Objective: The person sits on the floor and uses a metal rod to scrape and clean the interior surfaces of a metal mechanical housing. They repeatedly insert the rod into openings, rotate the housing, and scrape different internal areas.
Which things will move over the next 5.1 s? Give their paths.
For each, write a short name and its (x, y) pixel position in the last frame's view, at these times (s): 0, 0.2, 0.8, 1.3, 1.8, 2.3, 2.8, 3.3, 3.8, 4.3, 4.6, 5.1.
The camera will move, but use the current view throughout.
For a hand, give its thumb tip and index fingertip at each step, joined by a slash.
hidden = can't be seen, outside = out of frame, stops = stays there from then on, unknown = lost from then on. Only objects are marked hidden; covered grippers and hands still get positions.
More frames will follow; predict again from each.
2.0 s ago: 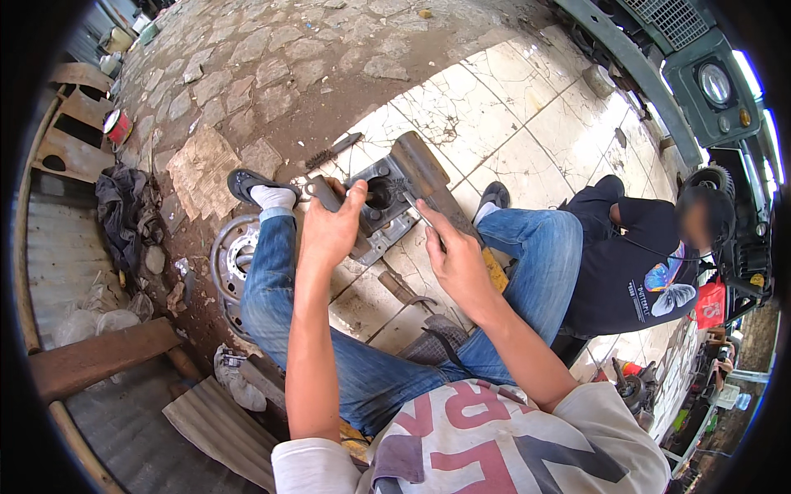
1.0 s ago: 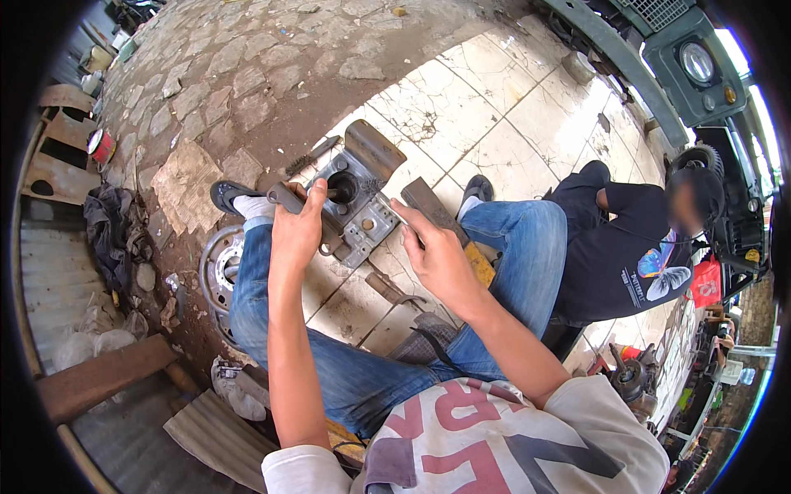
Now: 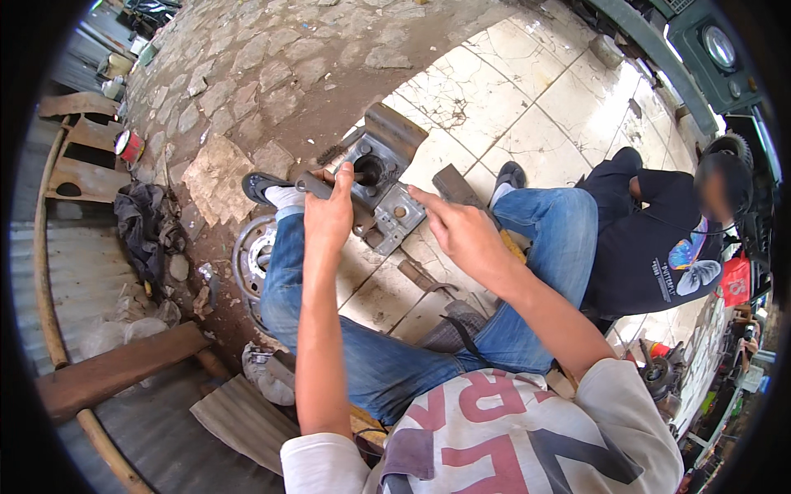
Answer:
metal mechanical housing with brackets: (368, 170) (356, 171) (333, 183) (338, 185) (343, 193) (346, 193) (348, 193) (345, 195) (368, 206) (379, 205) (378, 205) (374, 197)
thin metal rod with brush tip: (418, 200) (400, 210) (375, 227) (393, 250) (377, 244) (398, 246) (399, 243) (413, 255) (447, 182) (444, 185) stops
left hand: (342, 162)/(331, 179) (326, 160)/(321, 174) (288, 181)/(298, 193) (299, 184)/(296, 186) (302, 189)/(310, 183) (299, 186)/(316, 184) (292, 187)/(319, 182) (291, 190)/(315, 182) (298, 191)/(318, 191) (291, 212)/(308, 204) (308, 222)/(317, 198) (303, 191)/(313, 185)
right hand: (428, 229)/(409, 196) (418, 232)/(393, 209) (397, 246)/(373, 221) (407, 256)/(375, 251) (377, 275)/(375, 249) (385, 265)/(375, 237) (386, 256)/(375, 237) (396, 269)/(387, 250) (425, 192)/(422, 156) (422, 188)/(420, 164) (418, 191)/(418, 168) (414, 195)/(420, 167)

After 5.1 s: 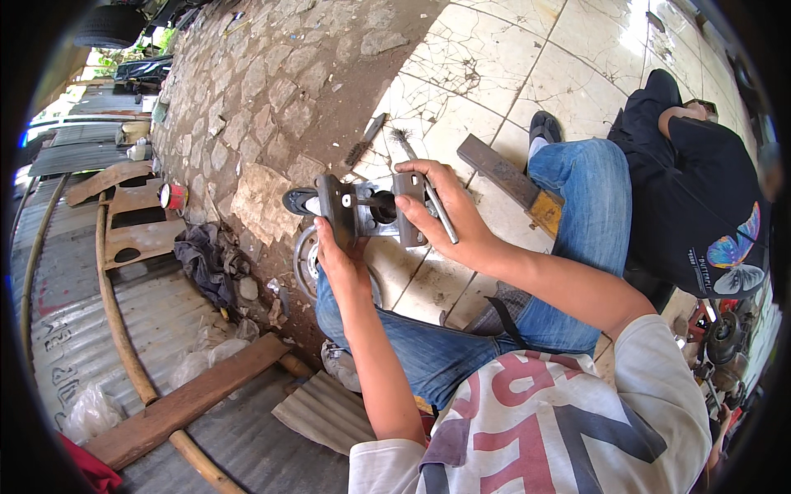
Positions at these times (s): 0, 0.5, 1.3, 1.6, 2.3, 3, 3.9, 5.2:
metal mechanical housing with brackets: (377, 209) (383, 209) (376, 223) (378, 216) (383, 209) (405, 224) (351, 238) (343, 245)
thin metal rod with brush tip: (428, 188) (427, 184) (404, 190) (402, 180) (404, 160) (415, 155) (422, 245) (423, 243)
left hand: (314, 219)/(328, 205) (334, 227)/(353, 210) (333, 219)/(358, 206) (321, 223)/(349, 212) (336, 239)/(311, 192) (377, 190)/(357, 169) (302, 201)/(319, 197) (286, 213)/(321, 197)
right hand: (402, 206)/(405, 172) (397, 207)/(404, 168) (386, 224)/(368, 173) (386, 200)/(369, 160) (386, 170)/(370, 146) (405, 145)/(376, 128) (402, 246)/(391, 235) (405, 250)/(397, 245)

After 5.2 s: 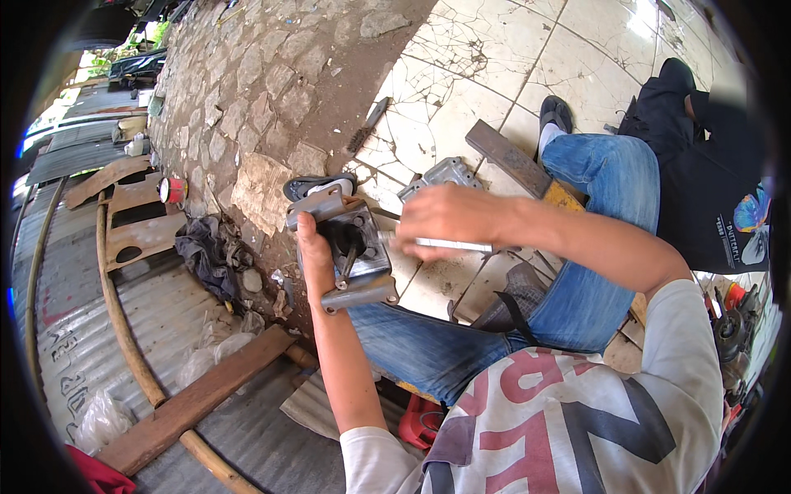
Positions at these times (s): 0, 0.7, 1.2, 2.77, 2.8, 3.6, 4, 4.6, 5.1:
metal mechanical housing with brackets: (347, 242) (345, 237) (340, 238) (346, 231) (346, 231) (349, 226) stops
thin metal rod with brush tip: (433, 242) (423, 223) (425, 247) (414, 242) (414, 241) (406, 226) (409, 219) (418, 224) (429, 232)
left hand: (285, 212)/(322, 191) (287, 202)/(324, 189) (279, 207)/(322, 190) (294, 199)/(329, 179) (294, 198)/(328, 179) (300, 190)/(324, 177) (295, 189)/(322, 177) (298, 186)/(322, 176) (294, 188)/(328, 173)
right hand: (413, 250)/(404, 244) (403, 232)/(393, 220) (403, 245)/(395, 239) (395, 250)/(381, 243) (394, 252)/(380, 244) (383, 240)/(379, 225) (384, 231)/(381, 220) (394, 235)/(388, 223) (404, 242)/(401, 231)

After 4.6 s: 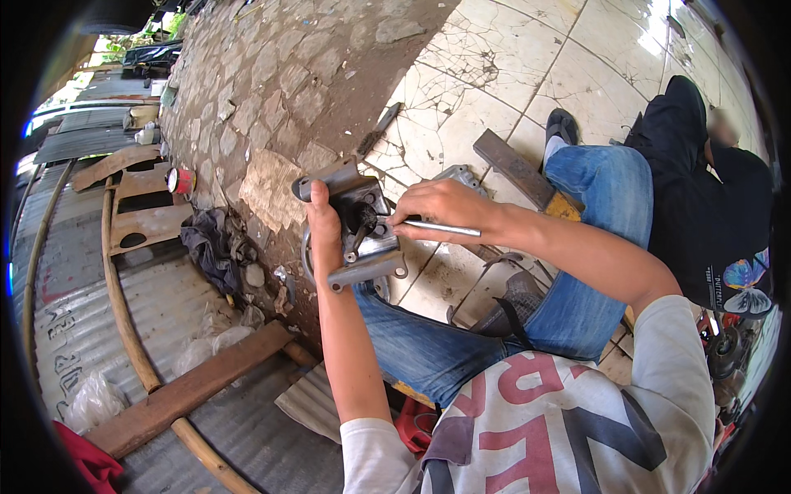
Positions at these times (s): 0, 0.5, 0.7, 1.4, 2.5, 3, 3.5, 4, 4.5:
metal mechanical housing with brackets: (358, 220) (358, 222) (360, 219) (353, 229) (360, 229) (351, 235) (359, 235) (358, 234) (349, 233)
thin metal rod with brush tip: (424, 225) (434, 233) (440, 239) (437, 233) (435, 223) (447, 218) (445, 223) (437, 252) (427, 214)
left hand: (309, 182)/(332, 175) (305, 183)/(338, 172) (309, 180)/(339, 170) (298, 192)/(331, 179) (311, 192)/(346, 181) (299, 203)/(334, 185) (310, 201)/(334, 185) (307, 208)/(337, 190) (294, 207)/(325, 190)
right hand: (400, 234)/(395, 223) (409, 241)/(407, 230) (414, 241)/(413, 232) (408, 242)/(406, 230) (407, 237)/(407, 230) (414, 227)/(415, 216) (416, 222)/(415, 213) (408, 247)/(404, 240) (409, 221)/(408, 212)

